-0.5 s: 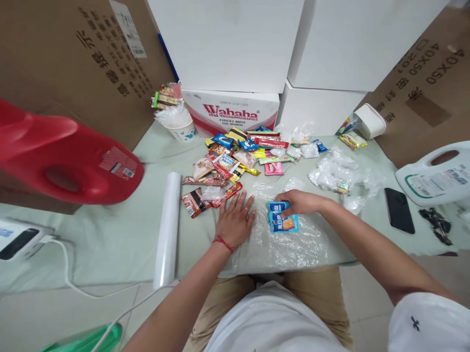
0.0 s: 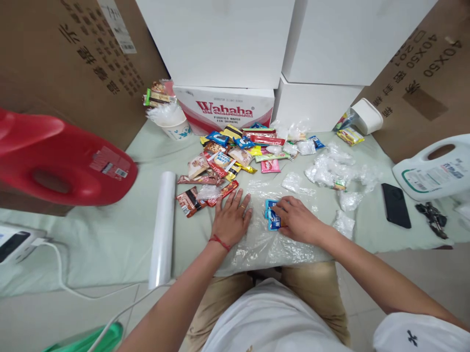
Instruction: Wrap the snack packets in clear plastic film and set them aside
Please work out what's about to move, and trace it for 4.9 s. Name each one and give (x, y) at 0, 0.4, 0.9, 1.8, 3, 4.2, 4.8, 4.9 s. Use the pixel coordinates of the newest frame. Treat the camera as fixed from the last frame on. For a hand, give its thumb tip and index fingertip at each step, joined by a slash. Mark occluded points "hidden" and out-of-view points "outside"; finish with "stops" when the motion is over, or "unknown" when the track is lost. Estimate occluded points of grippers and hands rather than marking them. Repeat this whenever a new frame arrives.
pair of light blue snack packets: (274, 214) (274, 212) (273, 212) (297, 205) (267, 222) stops
light blue snack packet: hidden hidden hidden hidden hidden (278, 143) (265, 225) (266, 220)
left hand: (250, 210)/(250, 195) (250, 210)/(249, 196) (250, 210)/(251, 196) (247, 219)/(262, 207) (252, 214)/(250, 196) stops
right hand: (280, 228)/(270, 211) (276, 215)/(274, 212) (275, 220)/(274, 209) (295, 193)/(295, 194) (260, 145)/(258, 123) (277, 147)/(279, 142) (269, 239)/(258, 213) (268, 234)/(259, 208)

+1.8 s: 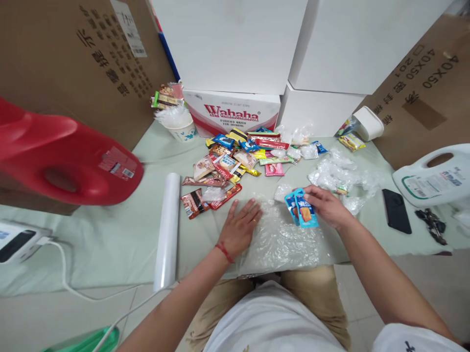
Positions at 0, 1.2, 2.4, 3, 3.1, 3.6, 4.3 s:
pair of light blue snack packets: (301, 208) (271, 225) (271, 225) (271, 225) (271, 225) (269, 227) (270, 224)
light blue snack packet: hidden hidden (283, 148) (269, 228) (270, 223) (273, 221) (273, 218)
left hand: (251, 222)/(266, 210) (256, 216)/(253, 199) stops
right hand: (300, 197)/(299, 198) (264, 149)/(262, 128) (283, 152)/(285, 147) (272, 242)/(262, 216) (272, 237)/(263, 211) (273, 228)/(268, 212) (275, 232)/(276, 210)

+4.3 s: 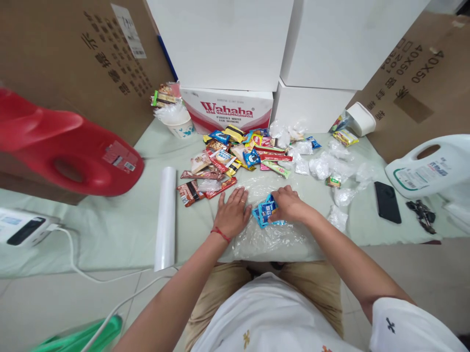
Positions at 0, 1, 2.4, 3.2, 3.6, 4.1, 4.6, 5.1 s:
clear plastic film sheet: (273, 231) (273, 231) (263, 202) (263, 196) (271, 201) (264, 208) (265, 211) (270, 202)
pair of light blue snack packets: (264, 214) (266, 212) (268, 209) (274, 204) (269, 201) (262, 207) (263, 212) (265, 203)
light blue snack packet: (268, 209) (268, 207) (273, 205) (275, 202) (272, 199) (264, 204) (265, 209) (266, 201)
left hand: (250, 206)/(249, 192) (250, 206)/(249, 192) (230, 199)/(231, 197) (265, 213)/(279, 207) (259, 217)/(274, 213) (229, 202)/(226, 201) (250, 218)/(239, 216) (260, 216)/(254, 217)
right hand: (269, 222)/(271, 202) (273, 213)/(266, 200) (291, 192)/(291, 196) (261, 177)/(261, 178) (275, 216)/(262, 210) (268, 224)/(252, 220) (275, 235)/(263, 240) (267, 223)/(256, 221)

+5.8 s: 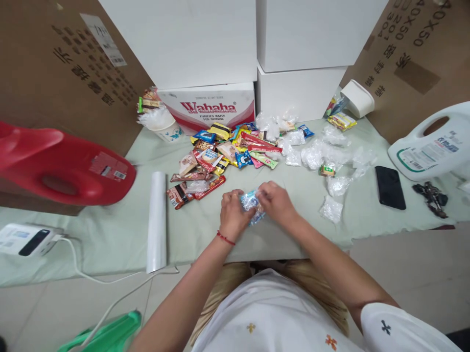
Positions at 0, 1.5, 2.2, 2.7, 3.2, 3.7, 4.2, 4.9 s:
clear plastic film sheet: (252, 204) hidden hidden (346, 116) stops
pair of light blue snack packets: (252, 204) hidden hidden (346, 116) stops
clear plastic film sheet: hidden (334, 128) (324, 117) (298, 153) (250, 202) (254, 219) (257, 224) (264, 236)
left hand: (251, 208)/(244, 193) (251, 219)/(256, 218) (252, 215)/(256, 215) (259, 203)/(259, 202) (244, 201)/(246, 208) (236, 205)/(239, 215) (250, 215)/(257, 226) (219, 202)/(224, 214)

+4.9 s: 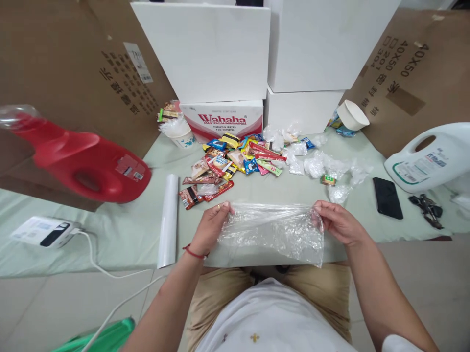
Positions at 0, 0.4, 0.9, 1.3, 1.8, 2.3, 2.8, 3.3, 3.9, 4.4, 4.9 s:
clear plastic film sheet: (273, 231) (283, 217) (275, 211) (276, 213) (279, 208) (280, 209) (277, 204) (263, 222) (274, 217) (263, 217) (260, 214)
left hand: (231, 203)/(233, 215) (238, 201)/(243, 205) (271, 238)/(277, 226) (273, 244)/(269, 230) (281, 231)/(274, 229) (297, 254)/(284, 245) (273, 226)/(271, 231) (214, 232)/(209, 235) (236, 197)/(237, 210) (246, 220)/(253, 211) (198, 173)/(204, 175)
right hand: (314, 210)/(315, 217) (323, 199)/(323, 200) (282, 209)/(283, 215) (285, 211)/(286, 216) (283, 212)/(283, 217) (285, 211)/(286, 216) (292, 216)/(286, 216) (299, 220)/(299, 225) (315, 234)/(315, 239) (270, 225)/(262, 215) (295, 203)/(290, 199)

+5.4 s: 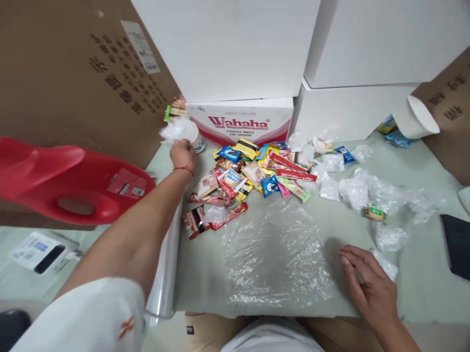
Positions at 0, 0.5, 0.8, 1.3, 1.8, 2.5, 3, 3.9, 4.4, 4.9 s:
paper cup with blue print: (192, 139) (208, 130) (253, 156) (285, 186) (308, 217) (315, 234) (319, 233) (338, 263) (388, 280) (449, 144)
wad of crumpled plastic film: (178, 130) (175, 116) (229, 146) (270, 178) (313, 202) (326, 225) (371, 138) (414, 152) (388, 171) (388, 171)
pile of crumpled plastic pieces: (376, 194) (376, 194) (379, 193) (327, 177) (322, 140) (363, 171) stops
small crumpled plastic piece: (385, 264) (366, 250) (428, 219) hidden hidden hidden hidden hidden hidden hidden
left hand: (187, 147)/(189, 147) (200, 155)/(196, 141) (243, 177)/(241, 169) (274, 202)/(278, 199) (290, 225)/(300, 227) (310, 251)/(329, 263) (296, 244)/(308, 252) (305, 273)/(317, 291) (328, 290)/(344, 283) (264, 269)/(267, 264)
right hand: (342, 262)/(335, 255) (371, 261)/(380, 234) (417, 219)/(425, 210) (324, 197)/(333, 169) (327, 151)/(341, 121) (316, 246)/(307, 229) (343, 152)/(370, 121) (399, 179)/(393, 152) (402, 291)/(382, 284) unknown

